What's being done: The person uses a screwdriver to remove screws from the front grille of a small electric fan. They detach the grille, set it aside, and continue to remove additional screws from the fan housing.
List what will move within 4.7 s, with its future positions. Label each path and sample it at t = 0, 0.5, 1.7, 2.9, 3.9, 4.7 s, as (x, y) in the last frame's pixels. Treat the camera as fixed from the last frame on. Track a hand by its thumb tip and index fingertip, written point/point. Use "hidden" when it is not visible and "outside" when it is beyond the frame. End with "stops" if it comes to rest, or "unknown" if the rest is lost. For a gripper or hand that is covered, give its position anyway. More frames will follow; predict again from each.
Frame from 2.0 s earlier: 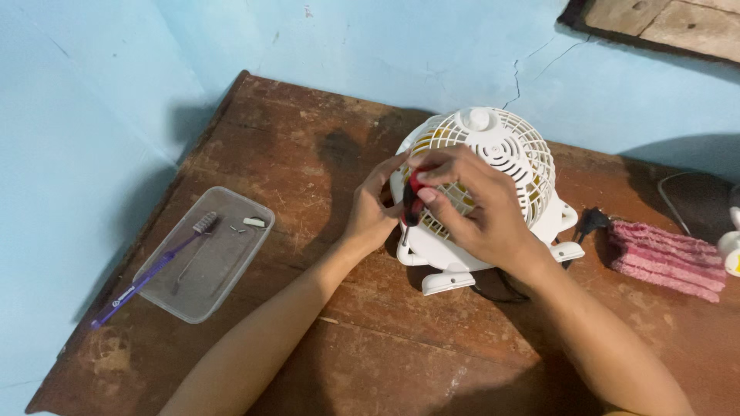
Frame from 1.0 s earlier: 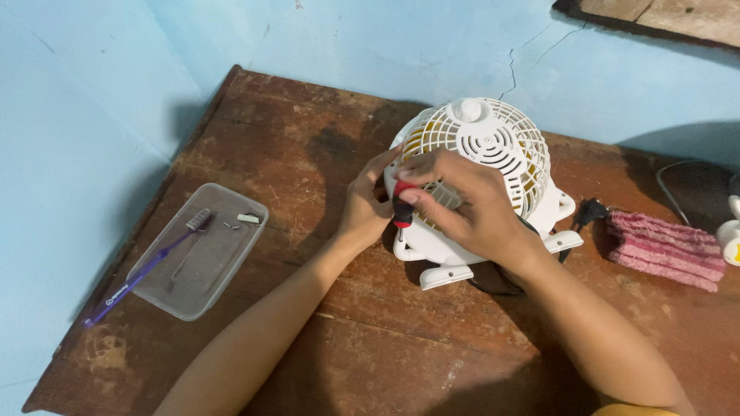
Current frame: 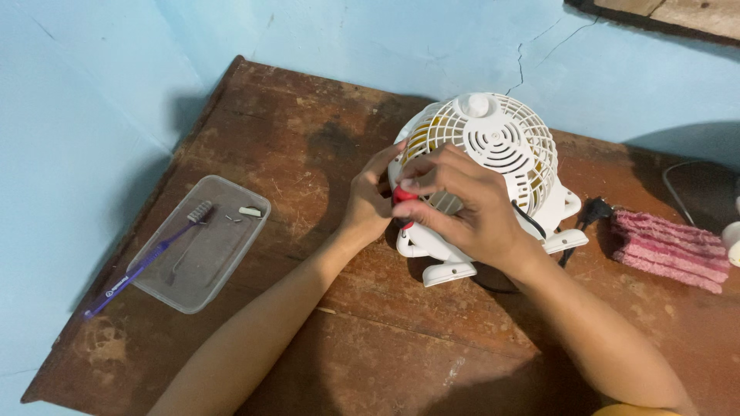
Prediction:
white and yellow electric fan: (488, 179) (487, 181) (488, 180) (489, 176) (555, 195) (523, 153)
red and black screwdriver: (405, 213) (402, 210) (403, 212) (426, 210) (469, 298) (462, 287)
left hand: (421, 194)/(403, 144) (421, 191)/(405, 141) (420, 190)/(404, 140) (400, 163)/(383, 136) (480, 177)/(470, 129) (440, 157)/(434, 139)
right hand: (401, 215)/(407, 196) (411, 202)/(416, 192) (399, 208)/(401, 188) (422, 198)/(442, 181) (485, 329)/(487, 287) (500, 334)/(462, 278)

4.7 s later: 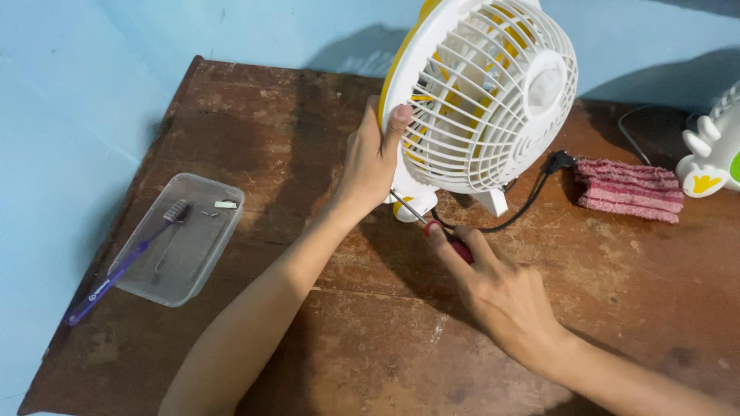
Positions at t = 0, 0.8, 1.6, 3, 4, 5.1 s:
white and yellow electric fan: (476, 102) (471, 107) (459, 103) (459, 102) (447, 97) (483, 114)
red and black screwdriver: (439, 235) (426, 225) (423, 213) (416, 209) (490, 185) (541, 134)
left hand: (403, 111)/(398, 104) (395, 106)/(397, 111) (382, 100)/(387, 103) (380, 96)/(384, 101) (370, 91)/(383, 97) (411, 114)/(422, 107)
right hand: (479, 273)/(438, 225) (450, 241)/(436, 210) (431, 221)/(443, 206) (424, 214)/(445, 209) (473, 194)/(487, 172) (507, 136)/(555, 120)

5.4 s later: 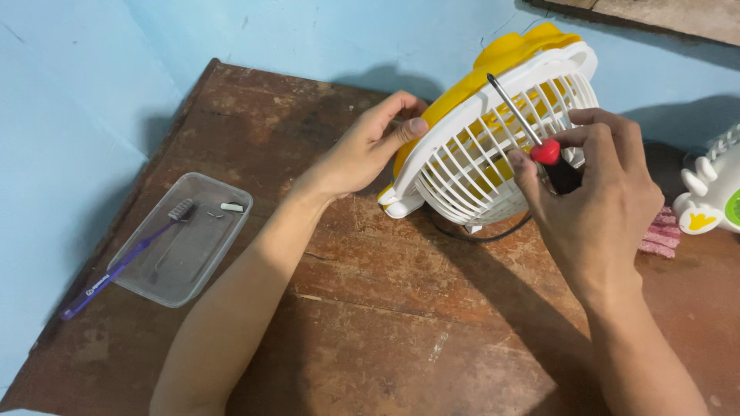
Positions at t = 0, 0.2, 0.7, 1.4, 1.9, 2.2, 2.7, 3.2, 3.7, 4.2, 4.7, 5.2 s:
white and yellow electric fan: (495, 132) (495, 131) (494, 122) (485, 133) (473, 118) (473, 115) (473, 117) (470, 114) (453, 106) (449, 109) stops
red and black screwdriver: (549, 157) (550, 152) (547, 144) (519, 179) (520, 144) (520, 141) (516, 142) (513, 148) (426, 213) (414, 206) (398, 201) (405, 202)
left hand: (423, 127)/(432, 124) (424, 131)/(433, 125) (432, 137)/(424, 102) (390, 123)/(399, 95) (380, 125)/(390, 100) (381, 123)/(388, 100) (380, 130)/(386, 99) (382, 131)/(384, 105) (376, 129)/(373, 112) (374, 135)/(370, 115) stops
right hand: (520, 154)/(566, 145) (523, 156)/(567, 144) (513, 138)/(553, 132) (488, 170)/(520, 132) (490, 137)/(516, 103) (491, 136)/(517, 104) (490, 138)/(515, 104) (503, 153)/(536, 125) (431, 232)/(429, 209) (423, 227)/(416, 203) (433, 224)/(404, 196) (441, 220)/(420, 199)

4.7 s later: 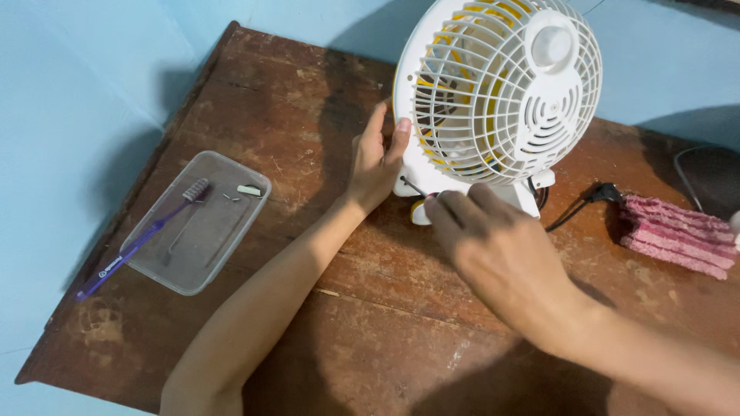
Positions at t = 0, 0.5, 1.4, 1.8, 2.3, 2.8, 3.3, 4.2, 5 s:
white and yellow electric fan: (495, 97) (494, 99) (493, 97) (488, 97) (493, 101) (494, 99) (497, 97) (525, 111) (529, 120)
red and black screwdriver: (430, 200) (437, 200) (433, 199) (416, 193) (432, 199) (427, 197) (442, 205) (522, 219) (471, 239)
left hand: (407, 122)/(405, 97) (405, 123)/(403, 97) (406, 128)/(402, 103) (404, 124)/(402, 101) (405, 128)/(401, 98) (407, 129)/(401, 98) (408, 129)/(402, 96) (421, 150)/(419, 97) (417, 142)/(416, 98)
right hand: (468, 228)/(438, 195) (476, 223)/(454, 198) (467, 226)/(466, 205) (451, 225)/(438, 190) (464, 219)/(465, 199) (473, 223)/(451, 183) (470, 222)/(475, 206) (505, 228)/(526, 194) (456, 248)/(469, 233)

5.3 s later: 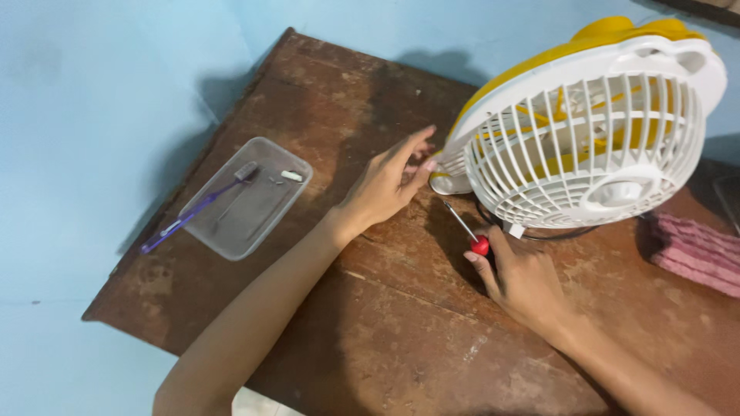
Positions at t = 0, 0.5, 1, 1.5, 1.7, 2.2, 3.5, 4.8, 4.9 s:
red and black screwdriver: (481, 246) (446, 238) (430, 248) (430, 257) (432, 273) stops
small metal screw: (280, 183) hidden hidden hidden hidden (451, 235) hidden hidden hidden
left hand: (433, 166)/(433, 125) (298, 171)/(305, 160) (265, 181)/(268, 180) (294, 171)/(290, 166) (351, 177)/(348, 167) (447, 242)/(444, 216) (508, 211)/(454, 84) (512, 188)/(477, 24) (550, 204)/(565, 34)
right hand: (471, 253)/(488, 240) (436, 248)/(449, 231) (426, 256)/(440, 242) (428, 258)/(444, 237) (440, 255)/(448, 232) (457, 242)/(455, 228) (674, 200)/(675, 188) (632, 181)/(617, 183) (628, 182)/(613, 184)

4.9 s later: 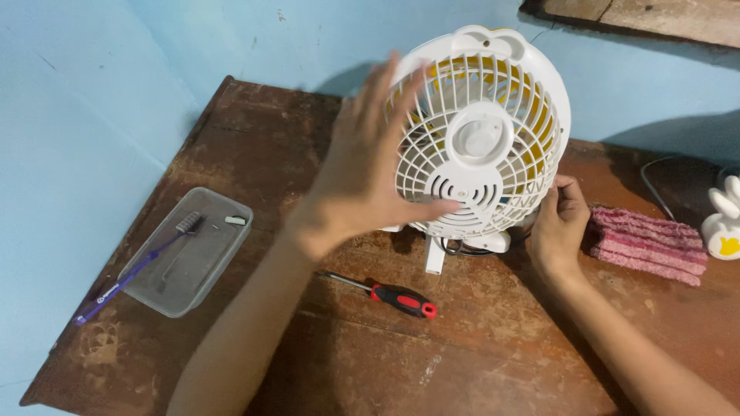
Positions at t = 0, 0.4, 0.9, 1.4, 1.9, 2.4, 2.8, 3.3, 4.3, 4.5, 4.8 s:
white and yellow electric fan: (467, 143) (460, 138) (452, 132) (452, 141) stops
left hand: (458, 215)/(418, 71) (521, 178)/(513, 80) (509, 159)/(498, 78) (504, 155)/(495, 81) stops
right hand: (550, 180)/(538, 183) (546, 180)/(537, 183) (557, 182)/(553, 178) (564, 220)/(563, 208) (542, 219)/(556, 201) (528, 215)/(548, 187) (531, 212)/(543, 186) (532, 216)/(553, 184) (539, 219)/(540, 213) stops

